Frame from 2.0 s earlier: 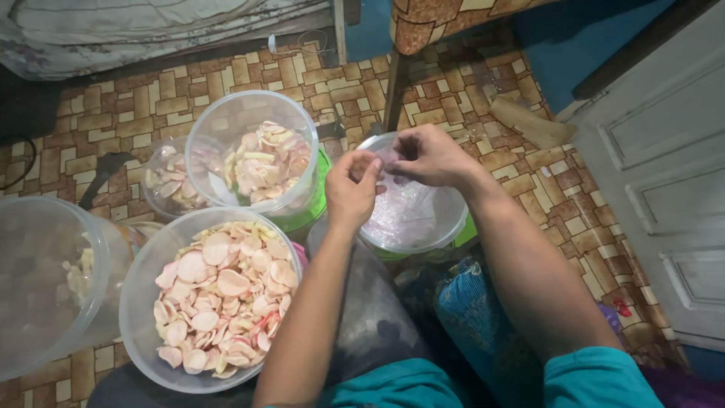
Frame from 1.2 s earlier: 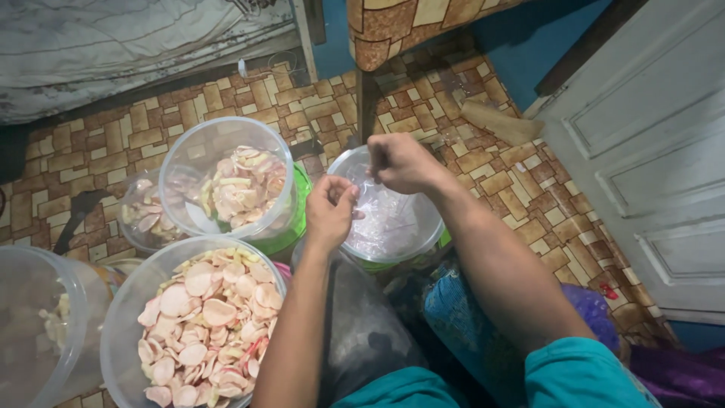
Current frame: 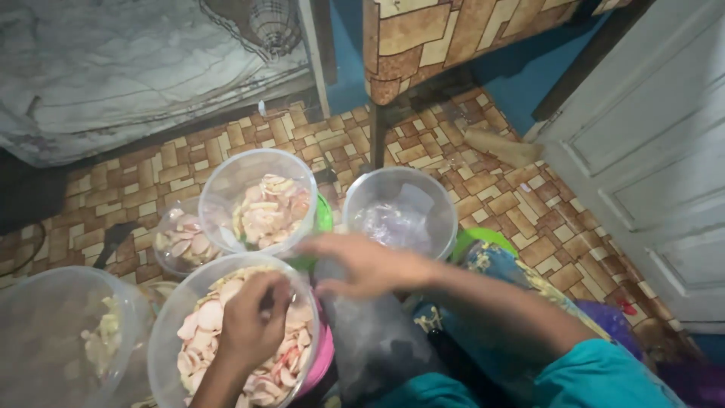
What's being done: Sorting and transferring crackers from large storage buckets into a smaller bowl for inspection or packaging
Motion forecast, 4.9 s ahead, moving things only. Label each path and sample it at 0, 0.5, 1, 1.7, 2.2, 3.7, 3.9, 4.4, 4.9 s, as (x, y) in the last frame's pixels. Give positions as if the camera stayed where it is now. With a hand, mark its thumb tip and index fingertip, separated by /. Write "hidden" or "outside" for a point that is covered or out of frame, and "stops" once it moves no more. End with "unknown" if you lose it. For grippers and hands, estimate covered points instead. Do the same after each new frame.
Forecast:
small clear plastic bag: (289, 297) (203, 384) (196, 392) (193, 388) (160, 402) (160, 397) (169, 397) (160, 399) (150, 402)
round pink-edged cracker: hidden hidden hidden hidden hidden (162, 393) (169, 396) (160, 399) (150, 402)
left hand: (285, 288)/(288, 291) (202, 402)/(183, 386) (192, 389)/(191, 372) (182, 407)/(180, 388) outside/(121, 388) (182, 399)/(129, 407) (188, 401)/(143, 407) (145, 396)/(144, 391) (133, 398)/(137, 394)
right hand: (316, 293)/(295, 253) (222, 377)/(222, 380) (192, 390)/(196, 387) (218, 381)/(211, 371) (174, 399)/(165, 393) (158, 382)/(171, 368) (163, 395)/(172, 384) (164, 388)/(167, 369) (170, 401)/(144, 386)

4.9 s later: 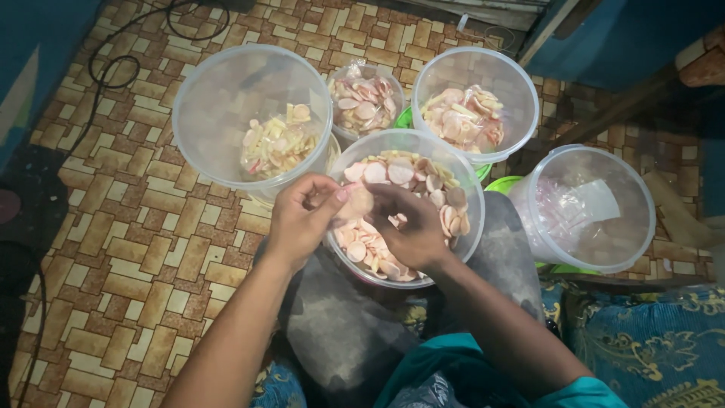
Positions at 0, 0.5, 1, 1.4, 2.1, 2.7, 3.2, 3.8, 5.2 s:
small clear plastic bag: (356, 203) (354, 210) (361, 212) (327, 175) (323, 175) (329, 180) (346, 191) (353, 197) (336, 192)
round pink-edged cracker: (356, 203) (352, 211) (331, 194) (315, 181) (311, 179) (318, 186) (331, 196) (338, 203) (324, 201)
small pale round cracker: hidden hidden hidden hidden hidden hidden (397, 170) (382, 184) hidden
left hand: (346, 191)/(342, 190) (347, 201)/(347, 201) (363, 202)/(364, 207) (325, 184)/(313, 157) (319, 185)/(310, 151) (326, 189)/(315, 150) (334, 200)/(336, 166) (356, 211)/(351, 173) (335, 188)/(324, 159)
right hand: (369, 213)/(368, 187) (371, 216)/(358, 205) (365, 217)/(381, 227) (417, 157)/(404, 153) (399, 201)/(400, 172) (376, 227)/(380, 216) (407, 170)/(406, 170) (390, 192)/(391, 190) (401, 239)/(395, 238)

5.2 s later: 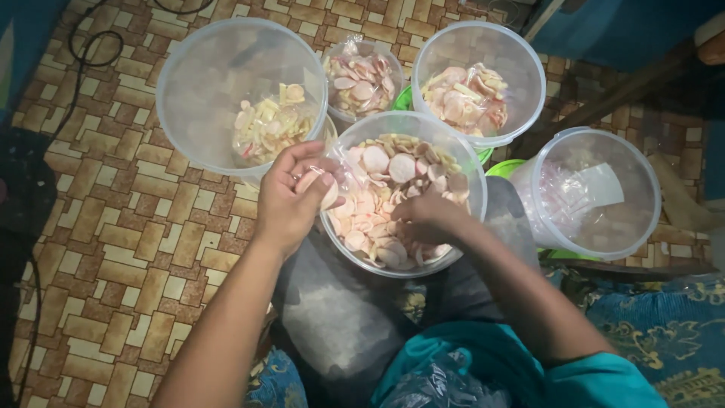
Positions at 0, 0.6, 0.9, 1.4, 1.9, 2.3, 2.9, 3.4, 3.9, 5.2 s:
small clear plastic bag: (332, 179) (338, 193) (344, 200) (348, 205) (348, 211) (348, 208) (351, 206) (352, 205) (350, 188) (349, 184)
round pink-edged cracker: (319, 188) (327, 207) (335, 215) (341, 218) (342, 222) (342, 219) hidden hidden (334, 196) (334, 193)
small pale round cracker: hidden hidden (391, 176) (379, 188) (361, 192) hidden hidden hidden hidden hidden
left hand: (331, 175)/(319, 144) (340, 185)/(326, 151) (347, 191)/(339, 158) (357, 201)/(351, 166) (353, 187)/(351, 175) (354, 182)/(350, 172) (354, 180)/(353, 181) (353, 181)/(352, 190) (362, 193)/(353, 171) (358, 193)/(351, 165)
right hand: (400, 226)/(394, 225) (401, 210)/(397, 200) (393, 176)/(396, 167) (384, 188)/(385, 180) (360, 193)/(366, 186) (361, 201)/(364, 183) (361, 220)/(363, 204) (358, 222)/(366, 210) (395, 186)/(392, 168) (406, 169)/(416, 144)

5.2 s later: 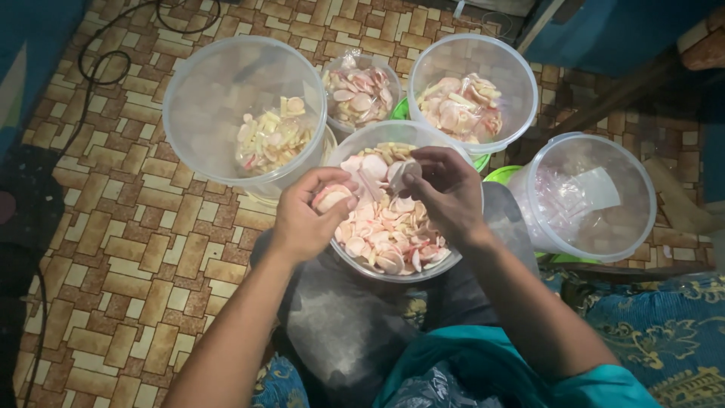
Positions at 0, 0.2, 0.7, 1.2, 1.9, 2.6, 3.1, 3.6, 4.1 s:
small clear plastic bag: (347, 190) (348, 195) (353, 201) (355, 205) (352, 212) (354, 214) (351, 203) (357, 218) (358, 215)
round pink-edged cracker: (332, 199) (336, 203) (342, 207) (351, 216) (347, 223) (347, 223) (345, 205) (354, 230) hidden
pale pink round cracker: (406, 176) (393, 181) (379, 189) (367, 191) hidden hidden hidden hidden hidden
left hand: (355, 199)/(349, 173) (359, 203)/(352, 176) (366, 210)/(361, 183) (351, 189)/(360, 179) (361, 195)/(359, 187) (363, 190)/(362, 184) (371, 212)/(347, 172) (357, 190)/(367, 189) (360, 187)/(369, 188)
right hand: (401, 176)/(410, 151) (398, 173)/(402, 161) (382, 179)/(389, 171) (372, 187)/(381, 184) (365, 205)/(371, 198) (374, 207)/(367, 205) (373, 205)/(375, 199) (377, 206)/(368, 201) (369, 214)/(363, 207)

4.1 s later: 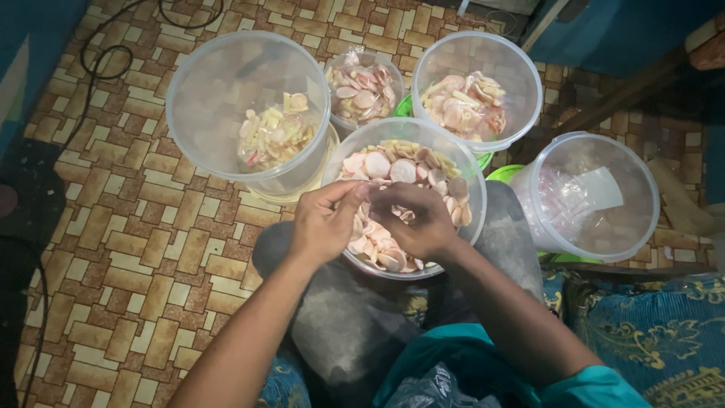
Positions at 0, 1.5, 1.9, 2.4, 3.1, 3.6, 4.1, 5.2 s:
small clear plastic bag: (361, 212) (370, 206) (371, 207) (371, 210) (374, 216) (378, 220) (385, 227) (408, 236)
left hand: (364, 184)/(373, 185) (368, 207)/(373, 201) (361, 208)/(364, 209) (369, 213)/(369, 204) (363, 209)/(374, 201) (370, 218)/(375, 204) (385, 229)/(391, 217) (374, 242)/(390, 229)
right hand: (373, 211)/(367, 204) (389, 201)/(384, 198) (390, 202)/(384, 195) (388, 199)/(385, 193) (385, 209)/(382, 201) (386, 211)/(383, 214) (397, 226)/(394, 223) (429, 239)/(418, 210)

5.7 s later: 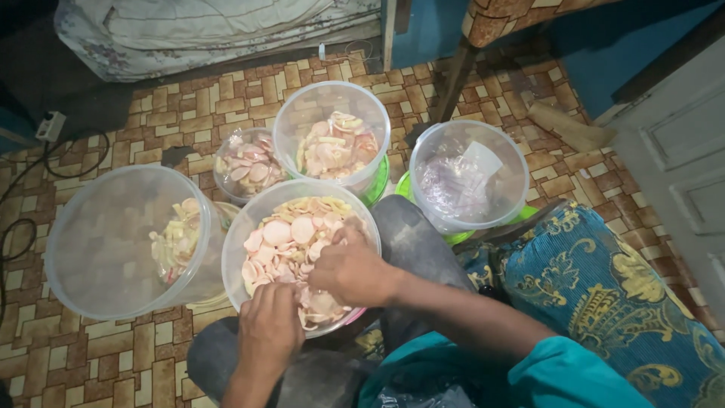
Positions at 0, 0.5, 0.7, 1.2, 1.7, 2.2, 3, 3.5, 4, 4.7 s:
small clear plastic bag: hidden hidden hidden hidden (462, 176) (302, 260) (276, 277) (273, 282) (257, 289) (255, 286)
left hand: (296, 301)/(295, 296) (285, 327)/(306, 287) (287, 329)/(308, 291) (287, 327)/(309, 299) (290, 326)/(301, 287) (296, 293)/(282, 286) (270, 285)/(272, 281) (285, 305)/(252, 273) (261, 302)/(242, 275) (261, 305)/(238, 280)
right hand: (326, 278)/(322, 283) (412, 121)/(433, 141) (458, 168)/(460, 170) (454, 182)/(444, 170) (452, 166)/(452, 167) (310, 249)/(315, 247) (283, 291)/(294, 282) (281, 271)/(278, 262) (320, 237)/(311, 239) (300, 248)/(300, 240)

